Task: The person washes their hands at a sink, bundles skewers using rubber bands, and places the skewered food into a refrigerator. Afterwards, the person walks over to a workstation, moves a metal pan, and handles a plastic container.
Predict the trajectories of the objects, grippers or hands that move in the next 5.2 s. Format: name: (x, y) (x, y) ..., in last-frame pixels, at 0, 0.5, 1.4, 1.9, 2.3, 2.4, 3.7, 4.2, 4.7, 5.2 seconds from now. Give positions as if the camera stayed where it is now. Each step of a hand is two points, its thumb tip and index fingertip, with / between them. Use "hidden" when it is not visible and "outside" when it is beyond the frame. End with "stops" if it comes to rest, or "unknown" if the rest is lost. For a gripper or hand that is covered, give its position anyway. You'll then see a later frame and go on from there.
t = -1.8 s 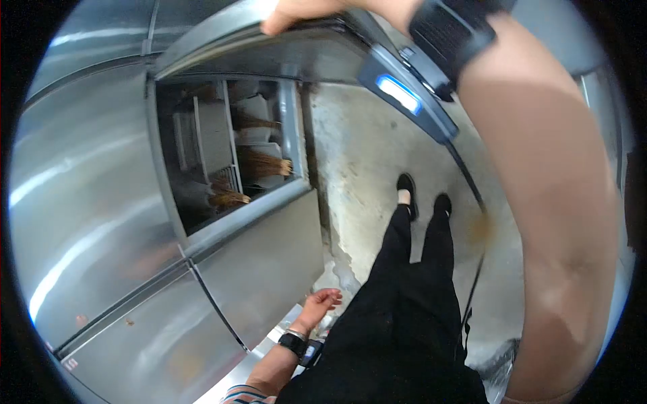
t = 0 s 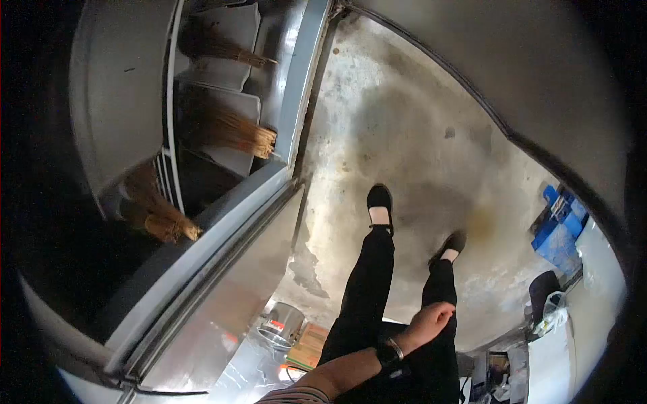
stainless steel refrigerator door: (526, 71) (499, 42) (502, 29) hidden hidden hidden outside stops
left hand: (448, 312)/(451, 306) (477, 298)/(485, 287) (487, 294)/(494, 283) (444, 308)/(448, 300) (385, 380)/(391, 370) outside unknown

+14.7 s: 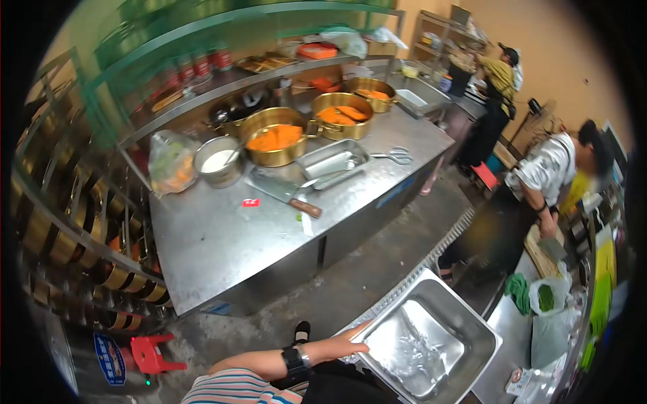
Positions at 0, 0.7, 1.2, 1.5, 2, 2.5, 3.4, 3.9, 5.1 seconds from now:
deep rectangular metal pan: (425, 341) (213, 231) (227, 208) hidden hidden hidden hidden hidden hidden
sealed plastic food container: (519, 382) (519, 382) (519, 382) (519, 382) (517, 382) (510, 382) (541, 336) (510, 352) (503, 354)
left hand: (369, 347)/(374, 319) (175, 287)/(172, 270) unknown
right hand: outside/(439, 403) (256, 247)/(258, 239) unknown

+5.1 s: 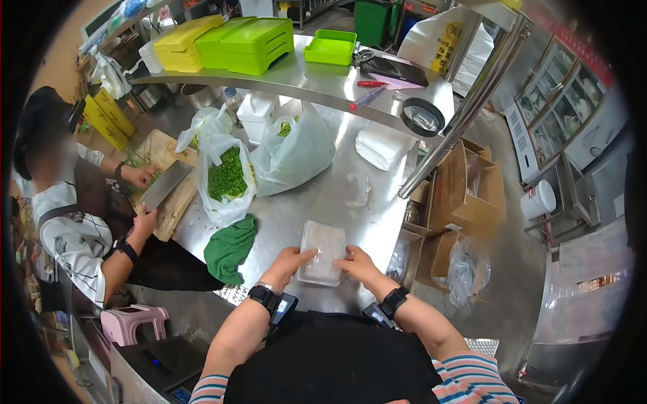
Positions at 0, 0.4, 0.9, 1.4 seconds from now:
sealed plastic food container: (322, 254) (345, 251) (351, 256) (333, 263)
left hand: (314, 251)/(307, 250) (325, 271)/(321, 260) (274, 272)/(274, 255) (273, 271)/(271, 253)
right hand: (333, 263)/(339, 254) (353, 263)/(353, 245) (369, 273)/(360, 251) (353, 279)/(329, 249)

